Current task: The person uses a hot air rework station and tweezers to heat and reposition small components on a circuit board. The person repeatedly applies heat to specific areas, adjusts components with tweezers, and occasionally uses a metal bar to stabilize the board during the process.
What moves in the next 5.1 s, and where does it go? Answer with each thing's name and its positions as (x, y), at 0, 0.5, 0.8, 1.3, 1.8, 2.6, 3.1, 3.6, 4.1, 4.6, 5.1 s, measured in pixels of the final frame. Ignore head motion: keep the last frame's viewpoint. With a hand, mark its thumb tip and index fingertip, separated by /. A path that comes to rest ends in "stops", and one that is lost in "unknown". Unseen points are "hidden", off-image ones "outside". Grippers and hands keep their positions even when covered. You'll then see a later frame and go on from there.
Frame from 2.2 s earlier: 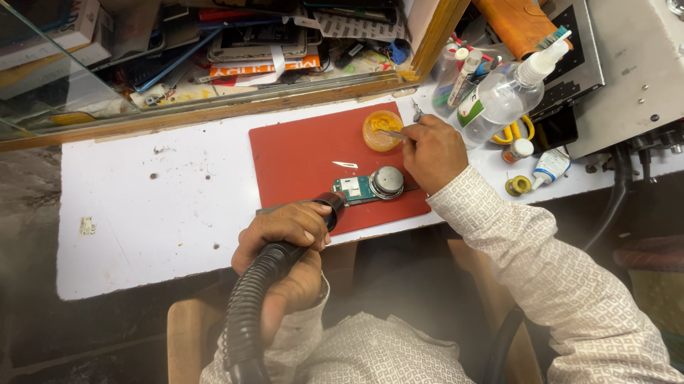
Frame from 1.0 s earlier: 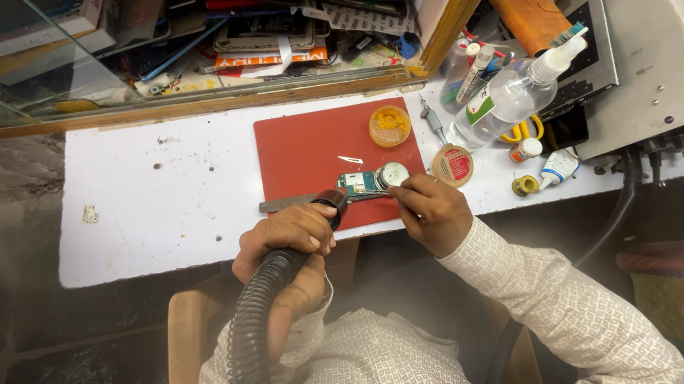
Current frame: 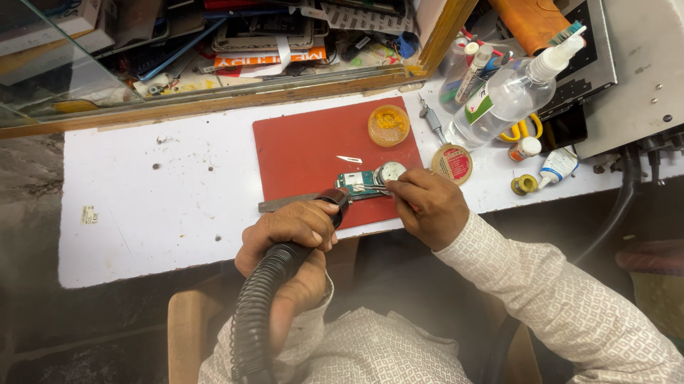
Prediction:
black hot air gun with ribbed hose: (300, 234) (297, 233) (298, 233) (301, 233) (298, 236) (293, 232) (296, 231) (299, 232) (302, 230) (305, 226) (281, 247)
metal tweezers: (376, 190) (374, 190) (373, 192) (438, 132) (410, 125) stops
small silver scalpel blade: (349, 159) (349, 159) (349, 159) (349, 159) (346, 157) (357, 157) (365, 156) (363, 173) (358, 173) (357, 170) (245, 198)
left hand: (267, 333)/(310, 233) (268, 336)/(308, 232) (265, 339)/(308, 232) (263, 337)/(309, 235) (258, 331)/(307, 235) (254, 333)/(304, 235) (260, 316)/(308, 233) (263, 328)/(311, 233) (266, 327)/(310, 232) (268, 328)/(313, 228) (253, 332)/(291, 242)
right hand: (396, 195)/(388, 185) (396, 196)/(387, 185) (393, 198)/(383, 187) (450, 139)/(448, 135) (353, 161)/(355, 157) (347, 153)/(336, 143) (372, 156)/(362, 153) (369, 161)/(356, 144) (359, 160)/(343, 139) (363, 158)/(352, 145) (372, 148)/(363, 134)

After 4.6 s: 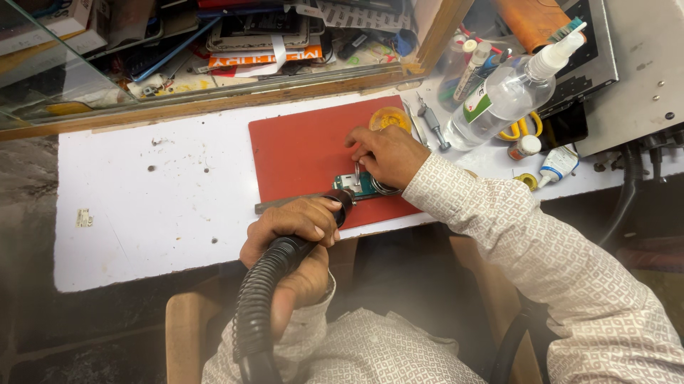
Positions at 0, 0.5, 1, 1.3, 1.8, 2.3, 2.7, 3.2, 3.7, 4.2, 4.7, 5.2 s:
black hot air gun with ribbed hose: (302, 229) (277, 253) (292, 299) (253, 320) (239, 334) (212, 351) (207, 343) (176, 333) (233, 275) (302, 211) (296, 213) (292, 215)
small silver scalpel blade: (357, 171) (244, 200) (244, 200) (231, 211) (204, 240) hidden hidden hidden hidden hidden (365, 161) (359, 169)
left hand: (266, 334)/(311, 231) (248, 341)/(288, 247) (294, 370)/(269, 367) outside outside outside (216, 379)/(208, 382) (170, 332)/(159, 347) (220, 339)/(194, 332) (254, 290)/(312, 204) (248, 294)/(302, 207) (249, 296)/(302, 210)
right hand: (363, 158)/(352, 145) (372, 148)/(363, 134) (298, 178)/(294, 168) (250, 203)/(250, 198) (230, 232)/(236, 237) (243, 252)/(240, 243) (327, 229)/(316, 225) (568, 104)/(568, 97) (595, 95)/(589, 106) (563, 172)/(557, 159) (366, 154)/(362, 148) (364, 163)/(362, 155)

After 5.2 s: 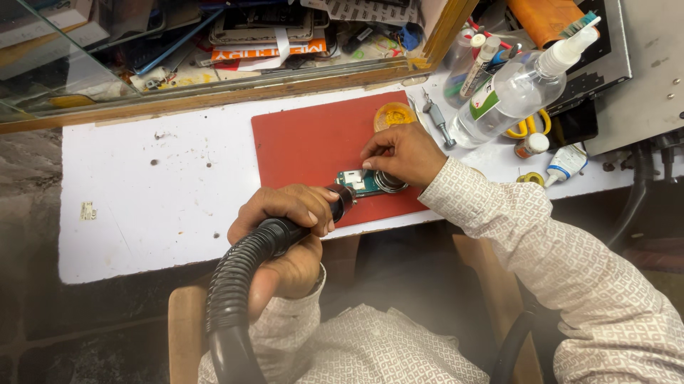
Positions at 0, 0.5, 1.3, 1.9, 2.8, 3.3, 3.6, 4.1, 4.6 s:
black hot air gun with ribbed hose: (293, 225) (296, 227) (303, 219) (306, 220) (306, 222) (305, 222) (300, 227) (312, 225) (313, 225)
left hand: (248, 310)/(303, 218) (253, 316)/(307, 215) (262, 302)/(313, 210) (267, 306)/(318, 211) (270, 307)/(319, 213) (274, 308)/(320, 210) (269, 315)/(314, 217) (281, 316)/(326, 216) (281, 316)/(326, 217)
right hand: (368, 166)/(366, 157) (366, 166)/(364, 158) (364, 164)/(363, 159) (365, 161)/(363, 155) (387, 155)/(364, 156) stops

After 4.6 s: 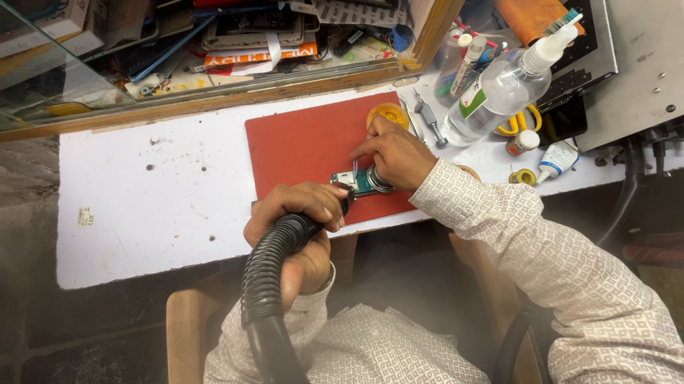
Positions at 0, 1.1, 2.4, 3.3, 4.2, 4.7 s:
right hand: (380, 155)/(354, 158) (379, 155)/(355, 157) (378, 154)/(354, 158) (379, 155)/(356, 158) (361, 165)/(358, 159) (357, 165)/(356, 160)

